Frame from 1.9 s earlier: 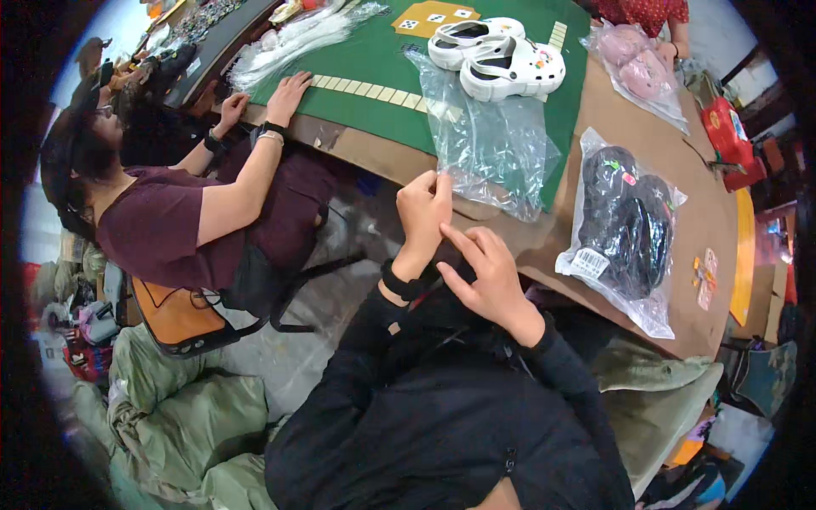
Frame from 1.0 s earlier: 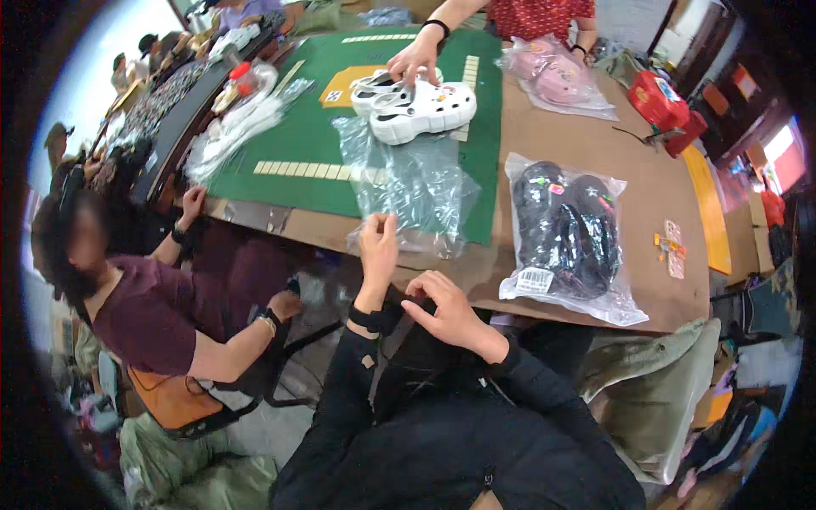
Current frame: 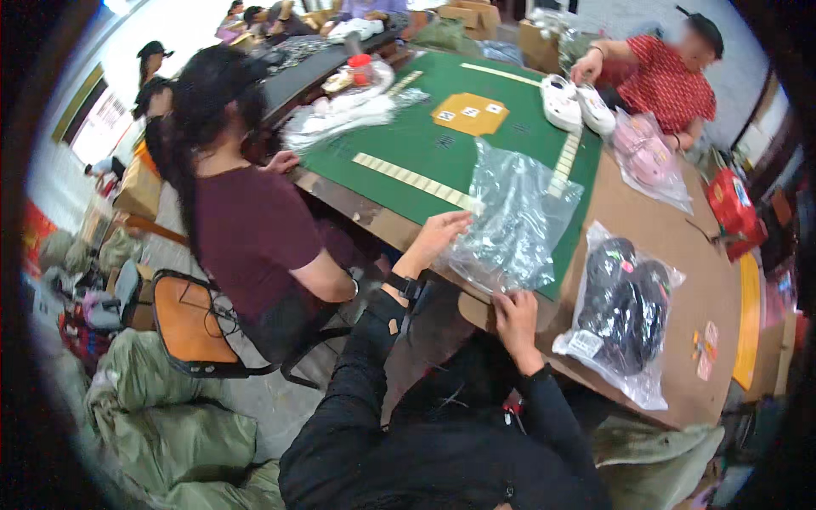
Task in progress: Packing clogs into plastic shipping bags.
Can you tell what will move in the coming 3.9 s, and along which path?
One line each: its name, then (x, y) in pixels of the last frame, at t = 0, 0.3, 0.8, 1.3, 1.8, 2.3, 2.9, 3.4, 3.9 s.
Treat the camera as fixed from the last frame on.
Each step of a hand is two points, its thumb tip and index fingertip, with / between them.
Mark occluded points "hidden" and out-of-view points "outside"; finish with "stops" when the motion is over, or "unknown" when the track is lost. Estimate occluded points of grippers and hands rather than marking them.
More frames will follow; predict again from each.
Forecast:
empty clear plastic bag: (516, 219) (504, 218) (505, 220) (509, 219) (512, 215) (508, 216) (517, 231) (518, 255) (515, 249)
left hand: (465, 224)/(470, 214) (385, 195)/(373, 180) (368, 226)/(353, 205) (452, 235)/(446, 215) (456, 237)/(452, 218) (458, 234)/(454, 217) (448, 233)/(444, 218) (477, 292)/(490, 261) (488, 277)/(492, 248)
right hand: (497, 306)/(499, 296) (508, 301)/(509, 297) (507, 303)/(509, 300) (514, 303)/(514, 301) (516, 302)/(515, 299) (528, 298)/(524, 297) (517, 307)/(515, 309) (492, 352)/(497, 345) (581, 320)/(606, 302)

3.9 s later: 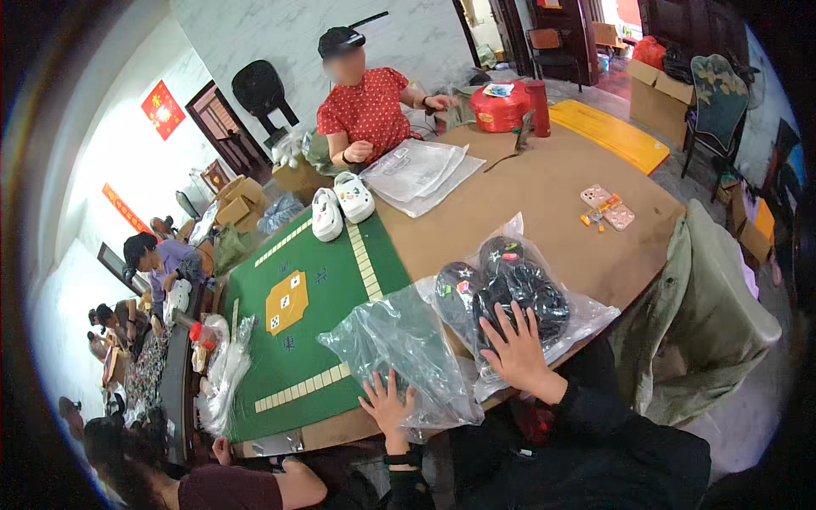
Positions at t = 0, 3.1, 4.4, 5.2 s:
empty clear plastic bag: (405, 354) (389, 373) (386, 364) (386, 364)
left hand: (411, 390)/(391, 372) (439, 408)/(414, 377) (445, 397)/(426, 380) (445, 394)/(425, 376)
right hand: (485, 351)/(484, 321) (716, 447)/outside unknown

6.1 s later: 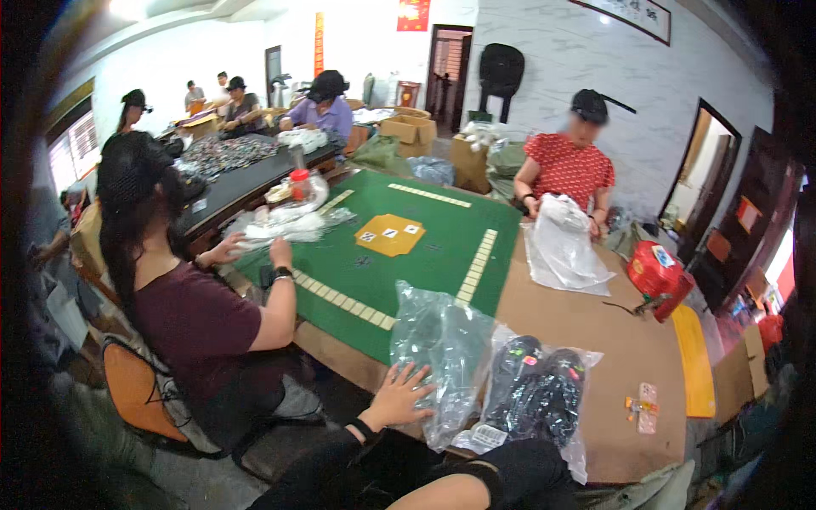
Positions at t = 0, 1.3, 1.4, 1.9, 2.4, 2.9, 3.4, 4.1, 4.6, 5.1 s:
left hand: (432, 411)/(434, 384) (301, 474)/(298, 473) (300, 488)/(296, 488) (304, 491)/(300, 491) (308, 488)/(304, 485) (409, 418)/(414, 385) (431, 410)/(436, 384) unknown

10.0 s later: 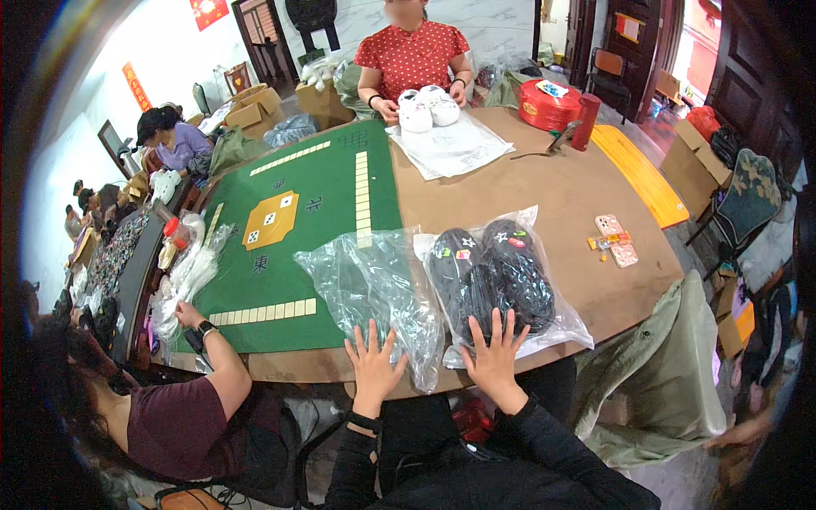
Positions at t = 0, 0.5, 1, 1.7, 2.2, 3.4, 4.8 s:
right hand: (464, 349)/(472, 318) (465, 349)/(472, 318) (468, 348)/(476, 317) (507, 328)/(508, 315) (479, 350)/(483, 320) (476, 348)/(482, 318) unknown

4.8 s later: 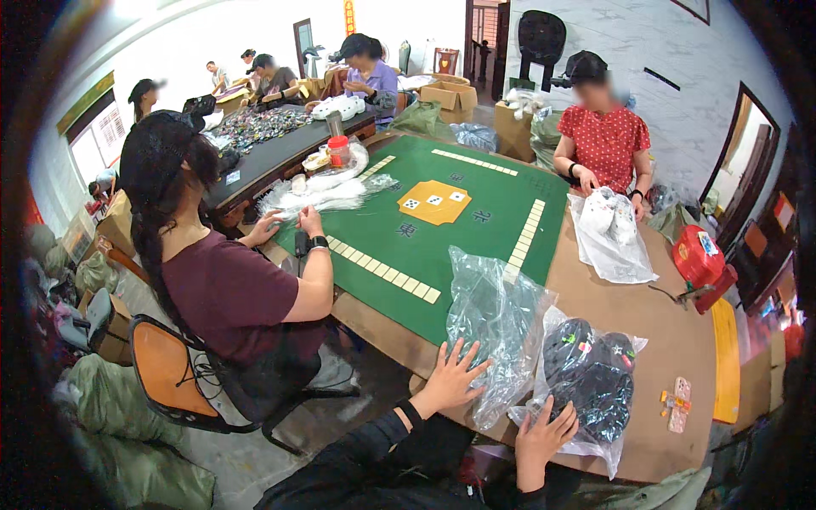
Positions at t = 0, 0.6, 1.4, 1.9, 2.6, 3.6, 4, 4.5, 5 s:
left hand: (483, 387)/(491, 360) (483, 387)/(490, 360) (483, 387)/(491, 360) (481, 389)/(490, 361) (482, 387)/(490, 360) (482, 388)/(490, 360) (480, 388)/(488, 362) (459, 382)/(467, 355) (464, 383)/(471, 356)

